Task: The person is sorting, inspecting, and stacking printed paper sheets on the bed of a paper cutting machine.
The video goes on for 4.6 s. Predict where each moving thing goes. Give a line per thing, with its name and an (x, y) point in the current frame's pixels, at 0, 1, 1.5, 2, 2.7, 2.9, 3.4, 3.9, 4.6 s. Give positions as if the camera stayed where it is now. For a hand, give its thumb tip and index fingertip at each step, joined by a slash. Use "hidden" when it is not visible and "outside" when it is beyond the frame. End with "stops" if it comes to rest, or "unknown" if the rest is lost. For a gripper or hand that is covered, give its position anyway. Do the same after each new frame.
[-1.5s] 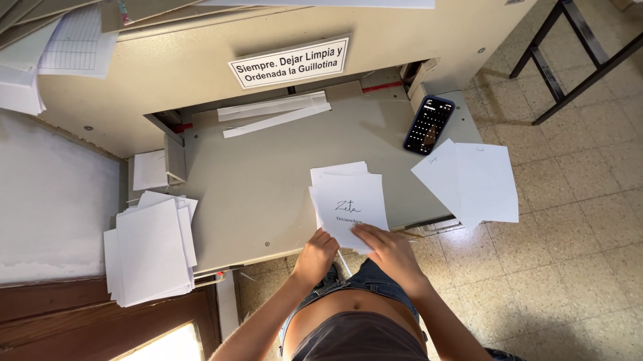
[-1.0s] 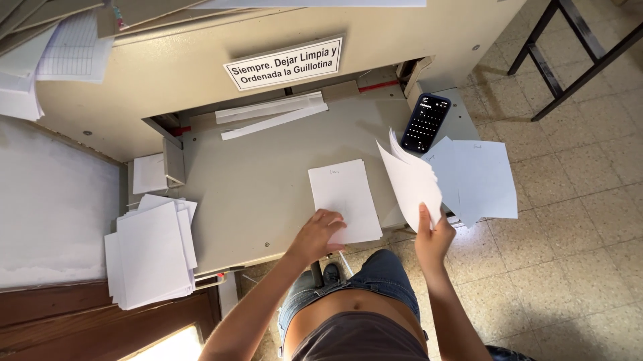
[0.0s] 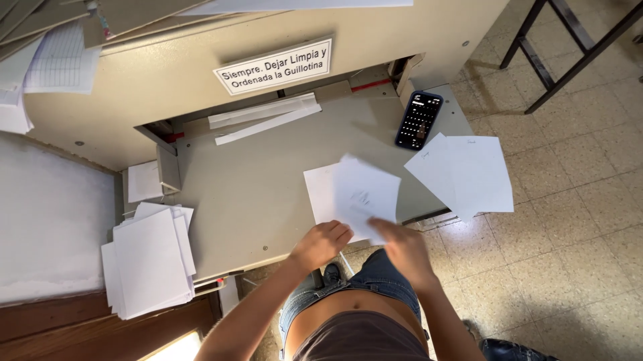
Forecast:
white paper stack printed 'Zeta Diciembre': (366, 198) (401, 187) (383, 193) (382, 193) (382, 186) (386, 186) (362, 198) (373, 191) (399, 183)
left hand: (347, 237)/(346, 238) (346, 236)/(345, 234) (355, 253)/(347, 232) (352, 247)/(344, 233) (348, 251)/(349, 230) (345, 246)/(345, 231) (349, 239)/(352, 238) (355, 250)/(350, 237) (345, 247)/(341, 230)
right hand: (383, 234)/(370, 223) (408, 215)/(412, 213) (395, 218)/(397, 216) (393, 218)/(395, 215) (392, 210)/(396, 208) (397, 211)/(400, 217) (371, 230)/(364, 224) (384, 217)/(386, 215) (407, 206)/(412, 214)

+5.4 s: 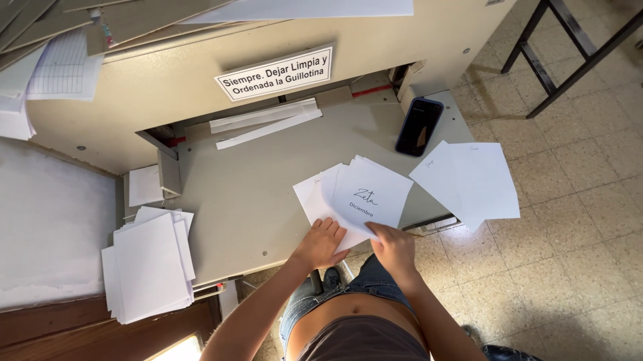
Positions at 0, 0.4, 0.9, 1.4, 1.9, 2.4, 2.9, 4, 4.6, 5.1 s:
black smartphone: (419, 126) (419, 126) (421, 122) (420, 121) (376, 120) (373, 129) stops
white paper stack printed 'Zeta Diciembre': (367, 200) (365, 202) (364, 203) (365, 202) (365, 201) (364, 206) (378, 189) (386, 247) outside (504, 171)
left hand: (349, 252)/(342, 233) (355, 248)/(346, 227) (350, 253)/(341, 224) (354, 252)/(338, 220) (355, 253)/(339, 224) (356, 253)/(340, 224) (348, 243)/(344, 241) (420, 257)/(426, 258) (494, 222)/(494, 184) (488, 204)/(488, 200)
right hand: (372, 229)/(367, 225) (367, 243)/(364, 232) (395, 138)/(439, 129) (399, 139)/(435, 124) (374, 145)/(398, 105) (359, 192)/(358, 163) (387, 225)/(376, 207) (417, 275)/(413, 251) outside (522, 206)/(508, 193)

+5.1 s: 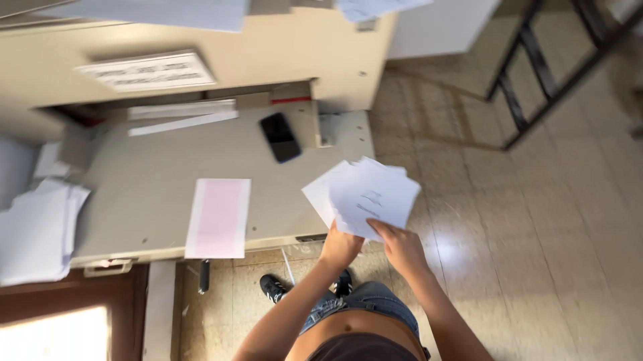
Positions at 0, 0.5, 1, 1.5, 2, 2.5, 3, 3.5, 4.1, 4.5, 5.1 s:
white paper stack printed 'Zeta Diciembre': (373, 197) (371, 174) (216, 219) (200, 209) (185, 200) (183, 193) (184, 200) (161, 200) (205, 194) (197, 188) (176, 224)
white sheet with handwritten note: (323, 196) (343, 200) stops
left hand: (365, 226)/(365, 223) (226, 234)/(201, 228) (182, 228)/(200, 235) (186, 211)/(189, 199) (144, 197)/(139, 179) (160, 203)/(153, 180) (170, 206)/(169, 187) (136, 181)/(128, 165) (32, 261)/(23, 272) (15, 258)/(22, 265) (10, 256)/(3, 258)
right hand: (385, 234)/(370, 219) (392, 217)/(385, 202) (217, 244)/(206, 241) (208, 229)/(239, 202) (207, 212)/(212, 204) (203, 209)/(214, 199) (198, 214)/(207, 205) (189, 189)/(189, 181) (211, 208)/(226, 196) (205, 202)/(219, 188) (178, 223)/(201, 205)

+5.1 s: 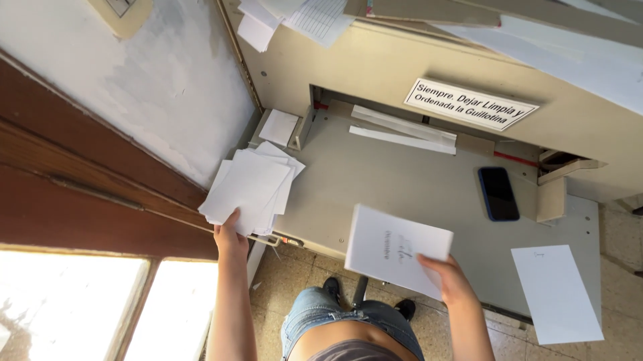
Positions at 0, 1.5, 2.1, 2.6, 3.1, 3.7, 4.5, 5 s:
thick paper stack with pink Zeta cover: (249, 191) (364, 237) (382, 225) (390, 217) (390, 211) (390, 214) (389, 217) (387, 221)
left hand: (238, 211)/(224, 207) (320, 255)/(319, 248) (346, 219)/(338, 217) (371, 221)/(355, 205) (362, 219)/(354, 206) (365, 221)/(355, 205) (370, 222)/(356, 192) (343, 201)/(354, 193)
right hand: (416, 257)/(421, 241) (395, 233)/(392, 219) (409, 224)/(419, 212) (417, 218)/(424, 208) (416, 224)/(424, 211) (408, 226)/(420, 212) (439, 210)/(434, 202) (425, 215)/(419, 208)

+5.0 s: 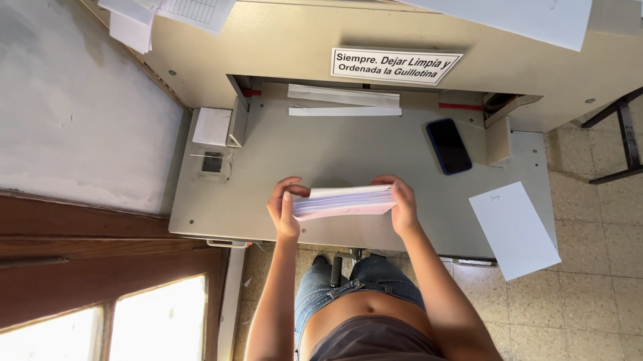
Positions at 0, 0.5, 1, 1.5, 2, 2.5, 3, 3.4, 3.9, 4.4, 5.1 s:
thick paper stack with pink Zeta cover: (344, 202) (344, 202) (345, 198) (344, 198) (345, 196) (346, 195) (348, 194) (360, 239) (359, 223) (366, 241) (368, 241)
left hand: (292, 193)/(304, 181) (297, 197)/(289, 184) (302, 199)/(290, 182) (320, 215)/(290, 185) (327, 208)/(309, 199) (331, 208)/(314, 183) (328, 201)/(308, 188) (358, 247)/(353, 232) (341, 224)/(330, 204) (357, 223)/(356, 216) (344, 229)/(346, 223)
right hand: (380, 186)/(374, 179) (383, 187)/(372, 182) (386, 185)/(381, 178) (368, 201)/(380, 177) (360, 203)/(377, 182) (359, 203)/(372, 183) (355, 197)/(372, 183) (374, 210)/(371, 195) (368, 209)/(376, 201) (391, 211)/(384, 207) (384, 202)/(389, 200)

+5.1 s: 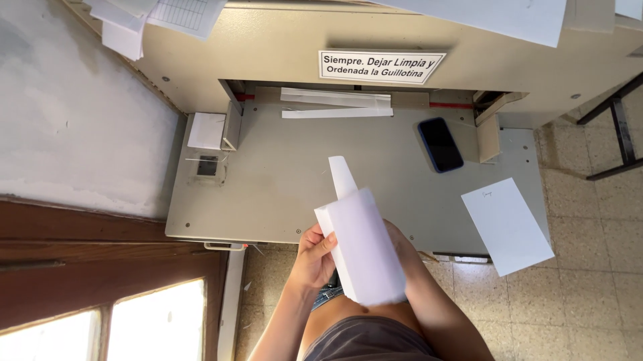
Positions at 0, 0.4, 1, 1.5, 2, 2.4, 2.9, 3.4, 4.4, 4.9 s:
thick paper stack with pink Zeta cover: (362, 246) (391, 219) (394, 210) (418, 210) (427, 211) (416, 209) (379, 214) (358, 220) stops
white sheet with handwritten note: (507, 227) (507, 227) (507, 227) (507, 227) (507, 227) (507, 227) (507, 227) (510, 229) (464, 215) (447, 228)
left hand: (338, 234)/(339, 228) (296, 207)/(336, 198) (373, 224)/(351, 180) (398, 223)/(386, 202) (378, 189)/(391, 192) (387, 220)/(371, 208) (359, 239)/(357, 242) (351, 241)/(347, 246) (357, 259)/(368, 266) (360, 282)/(368, 285)
right hand: (377, 206)/(383, 204) (377, 194)/(393, 191) (408, 219)/(426, 201) (425, 219)/(444, 211) (482, 197)/(453, 190) (427, 218)/(438, 205) (386, 190)/(383, 181) (509, 249)/(489, 214) (458, 257)/(448, 235) (435, 202)/(435, 184)

